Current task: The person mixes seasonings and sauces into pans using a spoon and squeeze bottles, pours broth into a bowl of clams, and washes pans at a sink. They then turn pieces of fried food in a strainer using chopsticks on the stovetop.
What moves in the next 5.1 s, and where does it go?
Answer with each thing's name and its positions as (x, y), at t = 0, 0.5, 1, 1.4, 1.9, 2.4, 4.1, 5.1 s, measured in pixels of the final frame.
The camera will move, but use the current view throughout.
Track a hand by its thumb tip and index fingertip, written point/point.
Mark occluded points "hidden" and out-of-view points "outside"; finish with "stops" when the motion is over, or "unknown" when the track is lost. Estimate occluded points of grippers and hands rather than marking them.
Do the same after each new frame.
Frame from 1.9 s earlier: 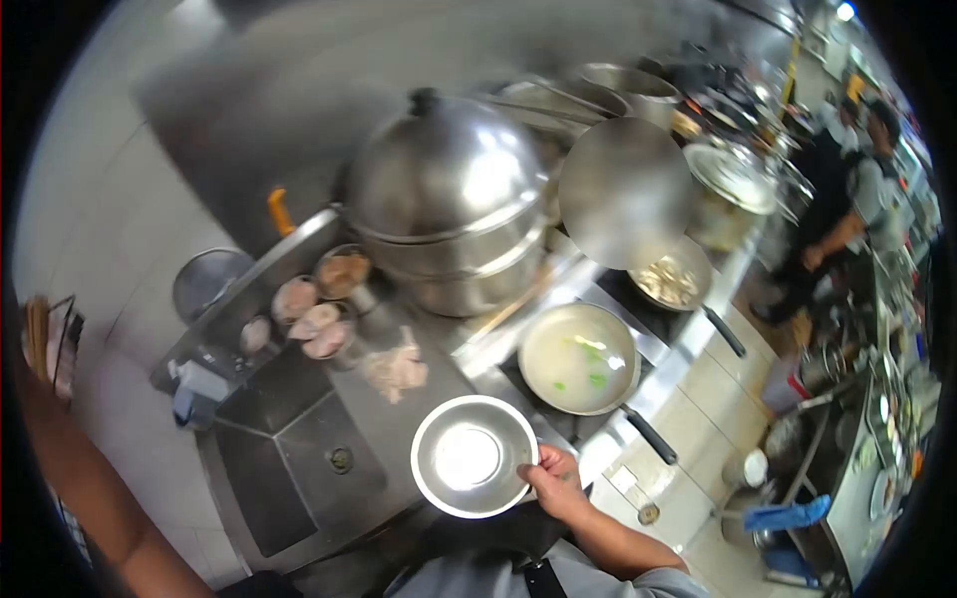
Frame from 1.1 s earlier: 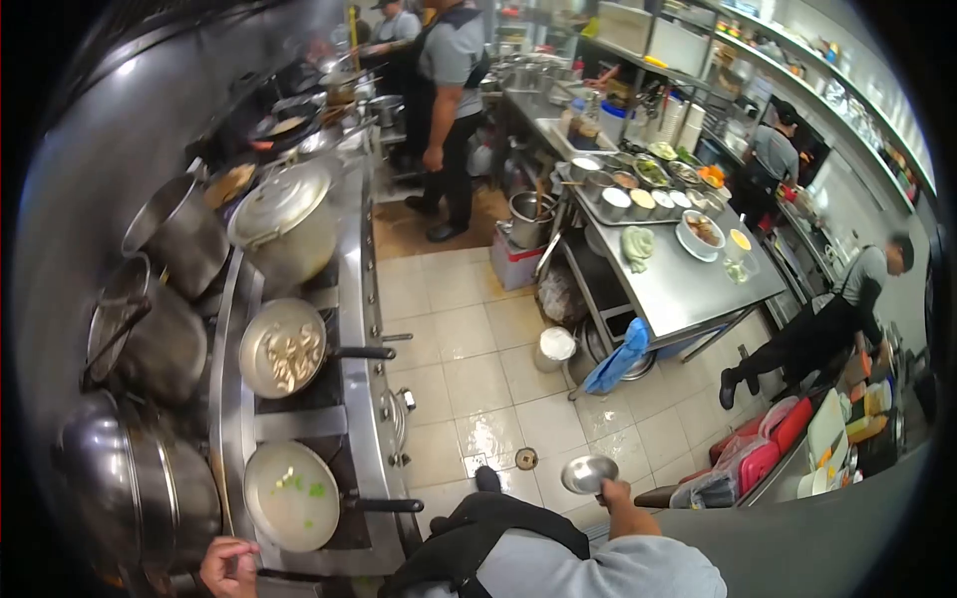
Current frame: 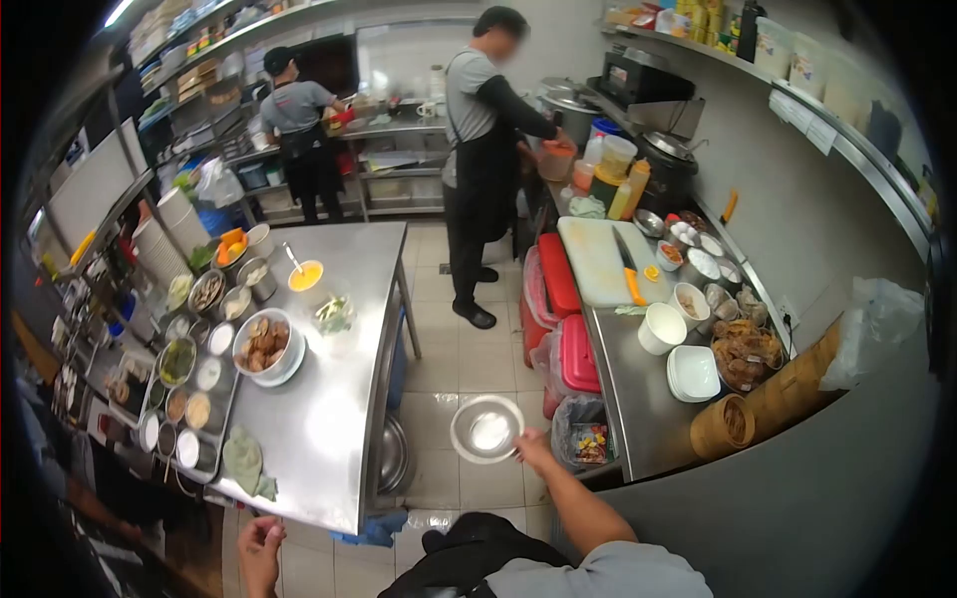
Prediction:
small steel bowl: (487, 429) (631, 236) (639, 206) hidden hidden hidden hidden hidden
left hand: (279, 526)/(276, 521) (387, 360)/(381, 354) (387, 351)/(371, 357) (342, 445)/(331, 452) outside outside outside outside
right hand: (513, 436)/(510, 436) (630, 250)/(629, 253) (625, 214)/(622, 218) (447, 310)/(445, 307) (254, 505)/(230, 495) (228, 498)/(225, 478) (73, 483)/(71, 472) unknown

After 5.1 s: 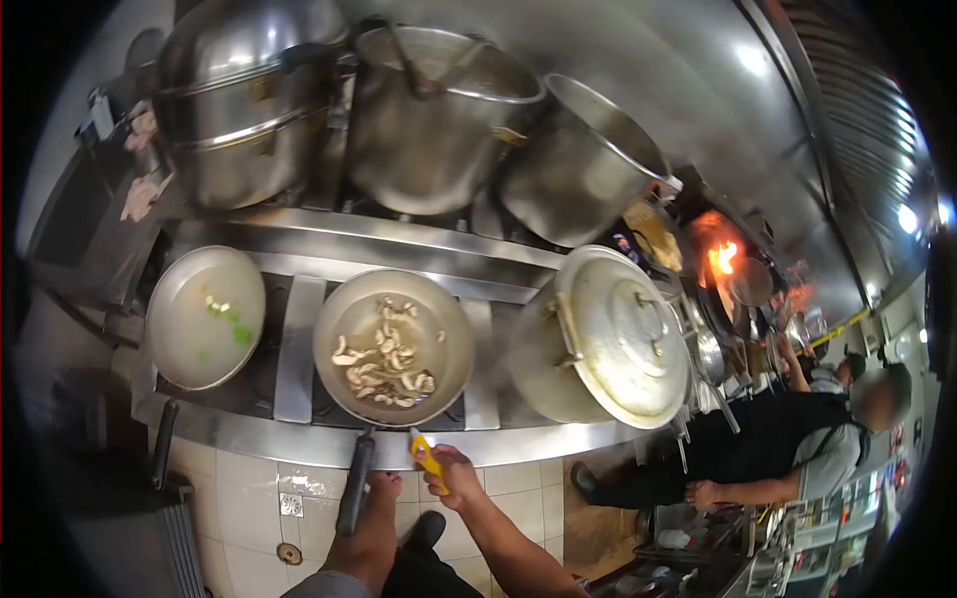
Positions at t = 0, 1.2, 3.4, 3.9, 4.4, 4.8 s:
long-handled steel ladle: (401, 57) (401, 57) (401, 57) outside hidden hidden
left hand: (371, 450)/(383, 455) (304, 484)/(313, 487) unknown

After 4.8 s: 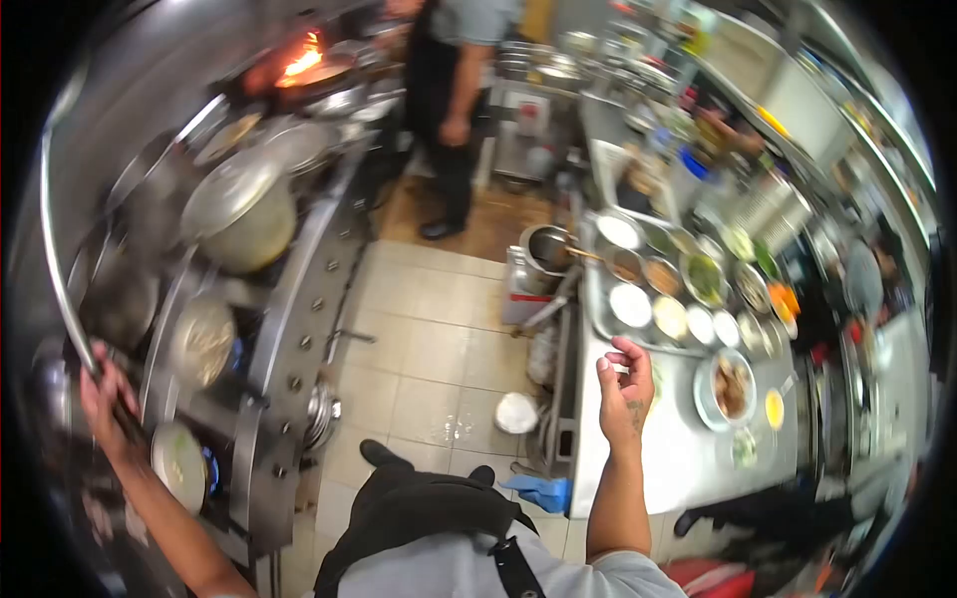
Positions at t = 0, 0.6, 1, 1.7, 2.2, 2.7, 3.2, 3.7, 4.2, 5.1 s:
long-handled steel ladle: (49, 232) (521, 341) (597, 368) (659, 333) (670, 342) (689, 347) (674, 344) (601, 326) (636, 344) (619, 343)
small metal seasoning spoon: hidden hidden (738, 326) (735, 338) (722, 340) (723, 340) (748, 323) (708, 333) (699, 331) (714, 304)
left hand: (108, 368)/(100, 337) (416, 497)/(435, 458) (491, 490)/(512, 463) (591, 440)/(599, 414) (607, 423)/(617, 406) (636, 415)/(639, 401) (611, 428)/(617, 407) (526, 448)/(535, 421) (566, 445)/(577, 419) (545, 458)/(557, 431)
right hand: (609, 359)/(620, 342) (737, 303)/(750, 306) (751, 321)/(741, 323) (749, 338)/(738, 336) (738, 341)/(728, 338) (743, 346)/(734, 340) (767, 327)/(753, 321) (724, 327)/(712, 328) (718, 329)/(708, 326) (735, 301)/(720, 297)

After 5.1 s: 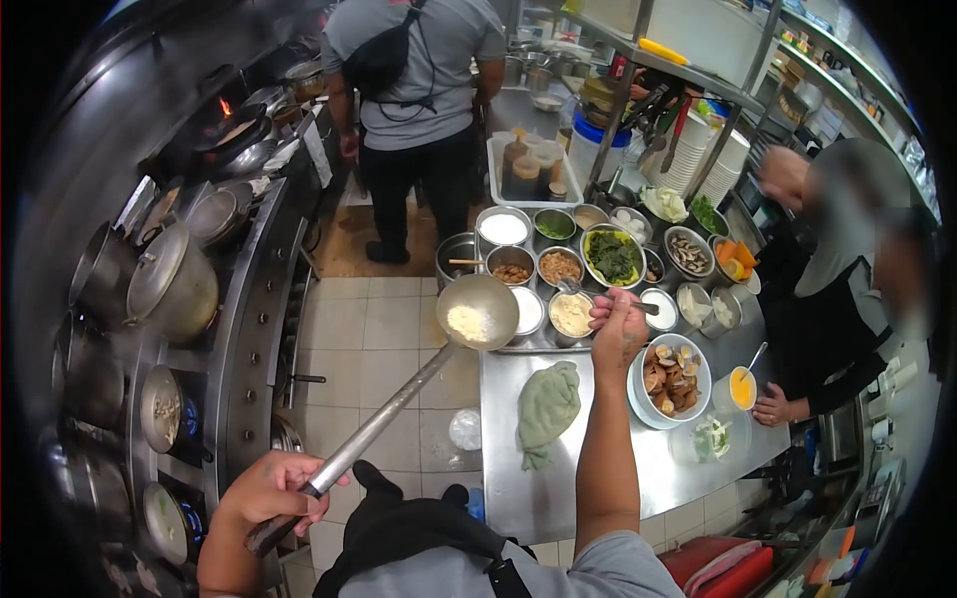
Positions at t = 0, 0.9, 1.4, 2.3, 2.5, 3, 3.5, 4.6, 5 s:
long-handled steel ladle: (416, 383) (495, 376) (529, 371) (428, 370) (443, 381) (355, 355) (312, 225) (324, 175) (319, 179)
small metal seasoning spoon: (598, 296) (648, 323) (628, 302) (613, 320) (605, 303) (601, 282) (593, 275) hidden hidden
squeeze bottle of brown sauce: (525, 176) (525, 176) (525, 176) (525, 176) (525, 176) (525, 176) (525, 176) (462, 161) (448, 156)
left hand: (317, 510)/(345, 482) (374, 501)/(401, 473) (415, 477)/(448, 453) (328, 491)/(354, 465) (349, 488)/(377, 464) (267, 453)/(295, 436) (256, 284)/(277, 280) (299, 211)/(310, 213) (297, 215)/(311, 215)
right hand: (623, 288)/(605, 286) (669, 319)/(657, 316) (662, 300)/(645, 300) (641, 314)/(629, 313) (640, 296)/(623, 296) (605, 285)/(601, 293) (505, 167)/(544, 159) (430, 165)/(427, 155) (419, 158)/(416, 152)

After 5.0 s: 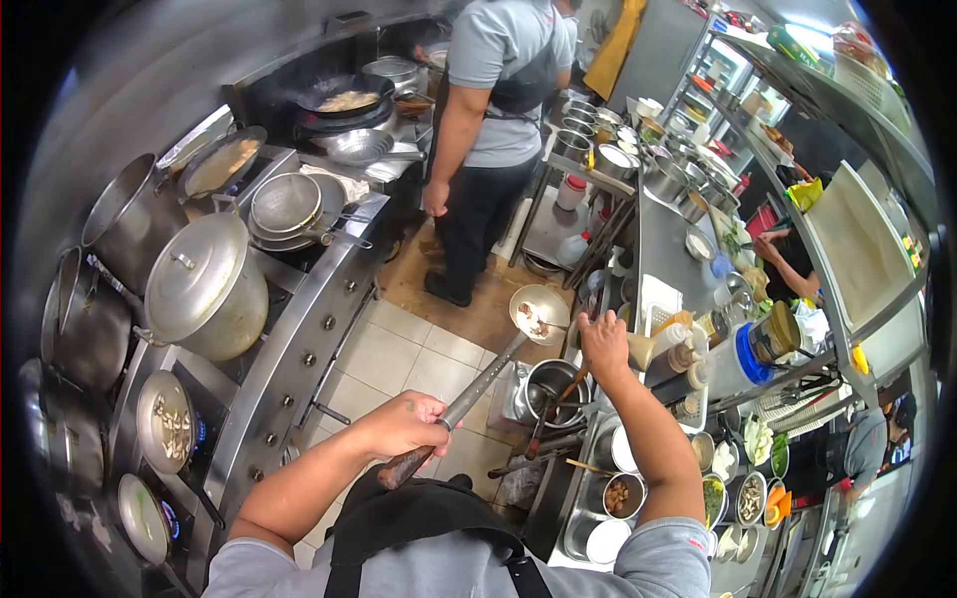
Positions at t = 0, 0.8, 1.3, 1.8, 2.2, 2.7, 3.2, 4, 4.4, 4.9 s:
long-handled steel ladle: (487, 375) (447, 387) (437, 385) (479, 384) (557, 376) (566, 336) (526, 302) (510, 303) (514, 315) (544, 321)
squeeze bottle of brown sauce: (624, 347) (586, 342) (580, 335) (615, 344) (659, 365) (676, 389) stops
squeeze bottle of dark soy sauce: (668, 363) (668, 363) (668, 363) (668, 363) (668, 363) (668, 363) (669, 362) (627, 327) (628, 330) (633, 334)
left hand: (446, 438)/(459, 424) (414, 448)/(427, 435) (405, 449)/(420, 436) (439, 442)/(453, 430) (493, 430)/(502, 419) (496, 372)/(508, 374) (462, 340)/(474, 341) (449, 349)/(465, 347) (455, 362)/(468, 360) (480, 361)/(488, 360)
right hand: (590, 330)/(589, 317) (544, 327)/(543, 320) (541, 323)/(541, 315) (582, 330)/(581, 322) (638, 358)/(638, 329) (667, 380)/(698, 374) (658, 354)/(680, 339) (609, 318)/(605, 299) (610, 308)/(607, 304) (633, 323)/(631, 314)

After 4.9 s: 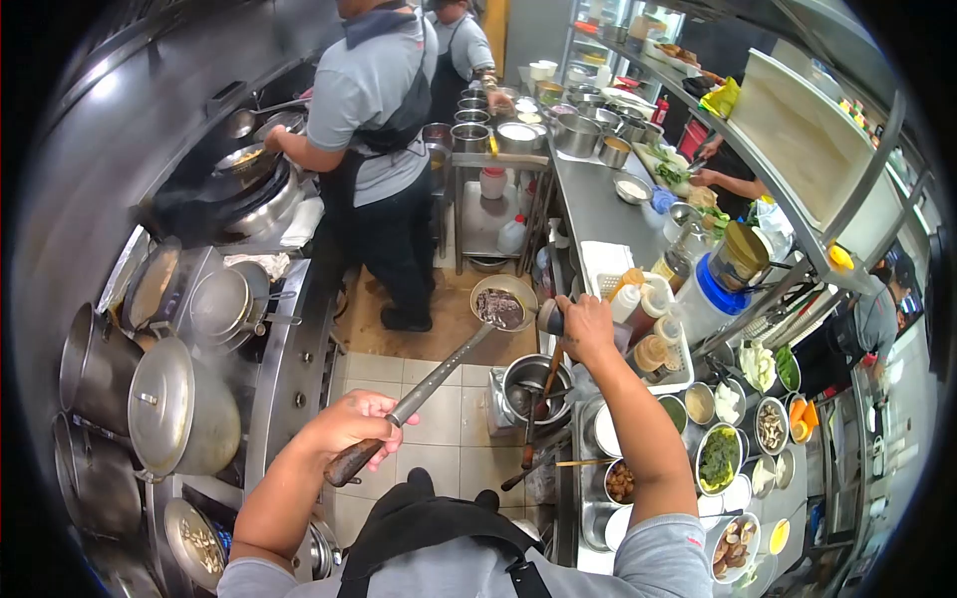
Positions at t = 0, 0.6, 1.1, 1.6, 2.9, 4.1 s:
long-handled steel ladle: (453, 362) (485, 340) (439, 349) (414, 343) (443, 360) (428, 351)
squeeze bottle of dark soy sauce: (576, 321) (639, 322) hidden hidden (631, 329) (631, 329)
white translucent squeeze bottle: (624, 302) (624, 302) (622, 297) (593, 241) (564, 316) (617, 304)
squeeze bottle of amber oil: (624, 284) (624, 284) (624, 284) (624, 284) (624, 284) (641, 233)
left hand: (396, 429)/(413, 418) (407, 412)/(432, 399) (382, 420)/(399, 411) (366, 412)/(383, 401) (387, 434)/(407, 421) (378, 424)/(398, 411)
right hand: (571, 311)/(566, 302) (630, 321)/(656, 300) (618, 291)/(617, 290) (574, 252)/(600, 222) (560, 332)/(572, 305) (641, 215)/(662, 197)

